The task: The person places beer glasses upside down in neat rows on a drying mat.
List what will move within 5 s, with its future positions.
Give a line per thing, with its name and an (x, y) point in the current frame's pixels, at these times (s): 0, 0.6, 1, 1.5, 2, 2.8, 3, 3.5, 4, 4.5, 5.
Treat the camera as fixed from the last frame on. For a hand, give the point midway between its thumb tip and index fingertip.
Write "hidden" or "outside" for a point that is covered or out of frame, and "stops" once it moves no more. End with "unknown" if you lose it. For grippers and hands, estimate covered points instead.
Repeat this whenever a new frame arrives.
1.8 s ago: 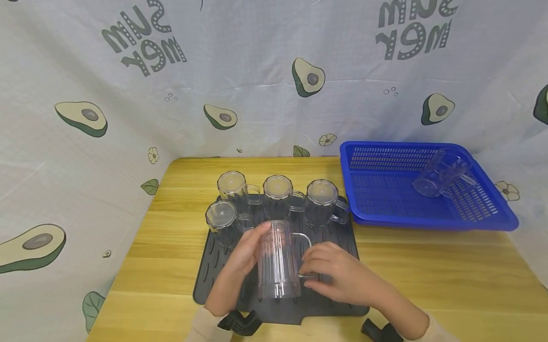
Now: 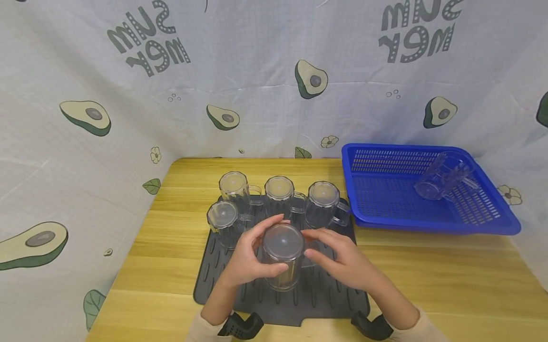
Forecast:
clear beer glass with handle: (282, 256) (281, 256) (280, 251) (276, 241) (273, 236) stops
left hand: (293, 240) (293, 240) (291, 235) (285, 225) (281, 225) (280, 225) (279, 224) (274, 222) (262, 237) (249, 256) (246, 266)
right hand: (314, 245) (312, 251) (309, 245) (304, 234) (300, 233) (298, 231) (298, 231) (302, 229) (326, 221) (370, 199) (412, 182)

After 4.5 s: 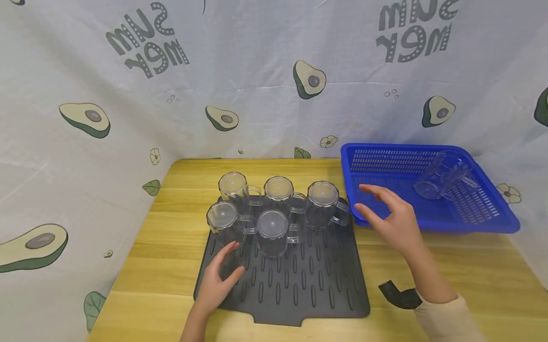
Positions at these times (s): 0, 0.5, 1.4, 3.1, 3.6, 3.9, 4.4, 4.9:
clear beer glass with handle: (440, 176) (440, 176) (440, 176) hidden (433, 185) (429, 181) (420, 173) (408, 170)
left hand: (249, 256) (246, 266) (247, 272) stops
right hand: (369, 199) (411, 181) (479, 178) unknown

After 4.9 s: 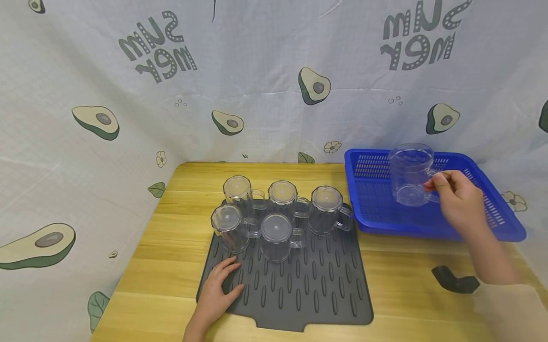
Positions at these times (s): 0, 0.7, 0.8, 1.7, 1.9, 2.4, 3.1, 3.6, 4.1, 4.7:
clear beer glass with handle: (411, 175) (395, 181) (394, 182) (360, 201) (352, 204) (334, 215) (324, 221) (327, 219) (326, 221) (323, 240)
right hand: (447, 180) (433, 188) (432, 190) (406, 211) (398, 215) (378, 222) (370, 229) (373, 229) (372, 237) (367, 258)

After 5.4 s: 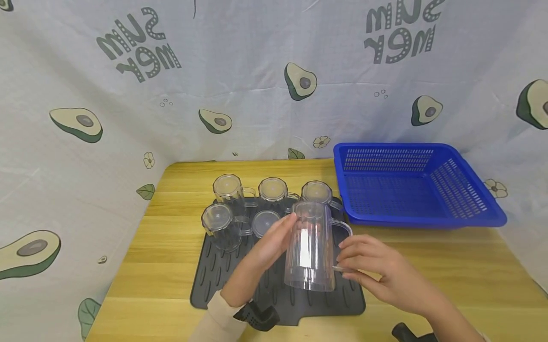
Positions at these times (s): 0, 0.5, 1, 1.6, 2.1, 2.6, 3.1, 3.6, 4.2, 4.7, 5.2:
clear beer glass with handle: (310, 247) (310, 251) (309, 252) (309, 256) (310, 254) (311, 248) (312, 246) (314, 247) (317, 242) stops
left hand: (313, 216) (316, 219) (315, 223) (320, 219) (322, 230) (322, 234) (323, 238) (325, 239) (331, 236) (333, 233) (334, 232)
right hand: (353, 277) (353, 284) (355, 283) (366, 264) (365, 247) (354, 240) (350, 243) (352, 247) (354, 242) stops

